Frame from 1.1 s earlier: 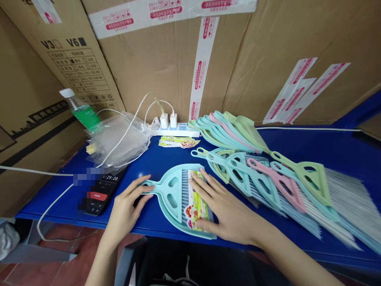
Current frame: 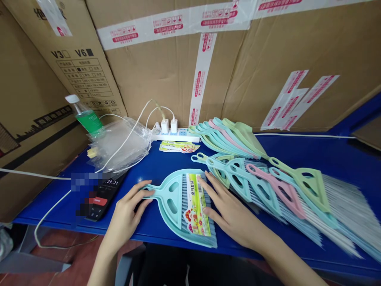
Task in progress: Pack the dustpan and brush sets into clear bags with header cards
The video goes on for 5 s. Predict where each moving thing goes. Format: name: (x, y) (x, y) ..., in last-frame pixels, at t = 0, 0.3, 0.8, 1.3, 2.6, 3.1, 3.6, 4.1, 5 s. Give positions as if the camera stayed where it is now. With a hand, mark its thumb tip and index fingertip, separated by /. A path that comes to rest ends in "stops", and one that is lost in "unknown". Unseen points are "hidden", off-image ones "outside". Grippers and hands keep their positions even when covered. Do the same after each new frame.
light blue dustpan and brush set with header card: (183, 203) (183, 203) (185, 204) (191, 209) (195, 207) (210, 231) (215, 230) (200, 217) (186, 206)
clear plastic bag: hidden hidden hidden hidden (132, 145) (142, 176) (142, 192) (141, 195) (142, 190)
left hand: (150, 198)/(155, 196) (150, 199)/(155, 197) (148, 201)/(152, 199) (153, 203)/(158, 199) (142, 157)/(146, 159) (138, 199)/(146, 202) (143, 207)/(147, 198) (147, 196)/(151, 193) (161, 193)/(167, 182)
right hand: (200, 205)/(196, 178) (202, 201)/(198, 176) (212, 202)/(207, 175) (219, 203)/(204, 177) (221, 209)/(204, 180) (240, 229)/(217, 197) (245, 233)/(225, 197) (227, 221)/(212, 190) (210, 209)/(200, 183)

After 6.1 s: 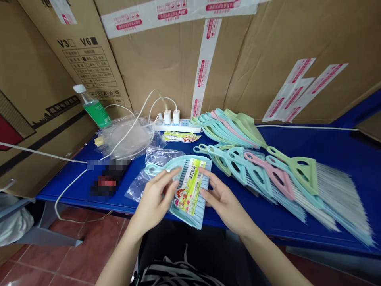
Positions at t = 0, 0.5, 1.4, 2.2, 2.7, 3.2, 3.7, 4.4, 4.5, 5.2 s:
light blue dustpan and brush set with header card: (182, 184) (180, 184) (172, 183) (162, 183) (161, 181) (160, 181) (164, 182) (168, 186) stops
clear plastic bag: (156, 178) (158, 183) (163, 183) (166, 187) (166, 186) (166, 185) (169, 188) (172, 190) (173, 190) (174, 192)
left hand: (172, 178)/(180, 171) (146, 170)/(149, 174) (132, 172)/(139, 170) (121, 169)/(128, 167) (120, 169)/(127, 168) (120, 169)/(127, 168) (124, 168)/(132, 166) (128, 167)/(136, 166) (130, 167)/(137, 165) (131, 165)/(138, 164)
right hand: (199, 185)/(192, 166) (199, 183)/(193, 167) (196, 186)/(192, 171) (195, 184)/(184, 182) (198, 184)/(188, 177) (198, 182)/(187, 170) (199, 181)/(190, 170) (202, 182)/(196, 171) (204, 183)/(197, 171) (210, 185)/(201, 169)

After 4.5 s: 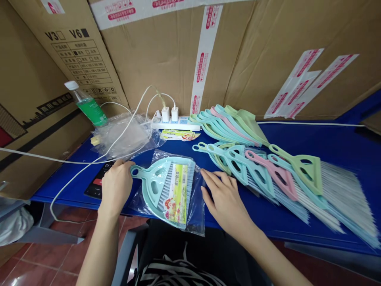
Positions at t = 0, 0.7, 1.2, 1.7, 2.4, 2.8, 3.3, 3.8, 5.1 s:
light blue dustpan and brush set with header card: (167, 187) (168, 188) (170, 187) (174, 186) (184, 173) (183, 173) (183, 173) (184, 170) (185, 170)
clear plastic bag: (171, 191) (172, 193) (175, 194) (178, 196) (188, 184) (186, 184) (185, 183) (185, 181) (185, 177)
left hand: (126, 167)/(134, 165) (127, 166)/(135, 164) (132, 159)/(137, 157) (192, 248)/(181, 204) (177, 200)/(179, 199) (172, 194)/(179, 194) (163, 194)/(177, 194) (163, 191)/(172, 191) (160, 206)/(169, 196)
right hand: (203, 184)/(197, 171) (209, 186)/(200, 169) (211, 186)/(204, 172) (220, 194)/(213, 183) (226, 204)/(217, 204) (220, 209)/(211, 208) (219, 208)/(210, 212) (213, 205)/(201, 192) (211, 199)/(202, 199)

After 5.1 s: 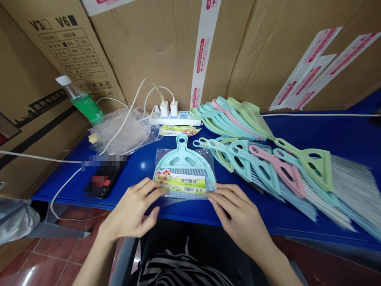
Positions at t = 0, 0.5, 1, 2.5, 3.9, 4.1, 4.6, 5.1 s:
left hand: (159, 205)/(168, 195) (161, 189)/(166, 190) (157, 179)/(162, 180) (165, 185)/(182, 179) (173, 199)/(180, 184) (173, 199)/(179, 182) (174, 203)/(178, 182) (172, 207)/(179, 187)
right hand: (212, 197)/(202, 197) (211, 190)/(202, 187) (215, 187)/(205, 179) (214, 186)/(199, 182) (174, 208)/(177, 181) (172, 212)/(177, 181) (175, 218)/(176, 182) (177, 227)/(177, 188)

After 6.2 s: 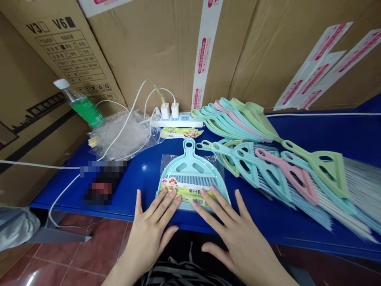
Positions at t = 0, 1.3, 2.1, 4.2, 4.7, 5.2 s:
light blue dustpan and brush set with header card: (191, 176) (188, 189) (211, 200) (318, 127) (325, 129) (325, 129)
clear plastic bag: (192, 181) (189, 192) (212, 202) (328, 130) (336, 131) (336, 131)
left hand: (171, 220)/(182, 198) (175, 242)/(186, 224) outside/(224, 260) (185, 201)/(198, 195) (201, 193)/(211, 189) (254, 131)/(255, 131)
right hand: (197, 238)/(188, 203) (239, 237)/(227, 208) (241, 237)/(225, 193) (331, 117)/(334, 131) (336, 143)/(326, 136) (334, 150)/(312, 149)

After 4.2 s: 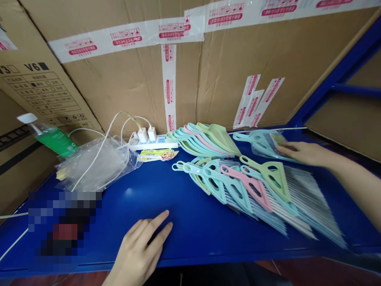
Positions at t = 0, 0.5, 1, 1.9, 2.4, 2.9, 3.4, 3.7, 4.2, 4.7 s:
light green dustpan: (219, 136) (219, 136) (222, 137) (212, 137) (163, 176) (164, 209) (168, 212) (161, 202) (166, 205) (167, 209)
light green hand brush: (278, 180) (278, 180) (281, 182) (283, 183) (281, 186) (284, 183) (206, 197) (167, 204) stops
left hand: (158, 235)/(172, 225) (172, 222)/(184, 216) (214, 154)/(217, 153) (213, 147)/(211, 152) (152, 214)/(162, 215) (148, 250)/(157, 246) (152, 256)/(161, 251) (110, 228)/(118, 211) (120, 220)/(129, 208) (127, 223)/(137, 206)
right hand: (269, 137)/(275, 147) (273, 159)/(267, 153) (271, 166)/(260, 165) (275, 166)/(267, 166) (265, 178)/(260, 174) (268, 184)/(264, 173) (192, 228)/(178, 208) (154, 235)/(141, 217) (143, 236)/(139, 215) (154, 242)/(141, 219)

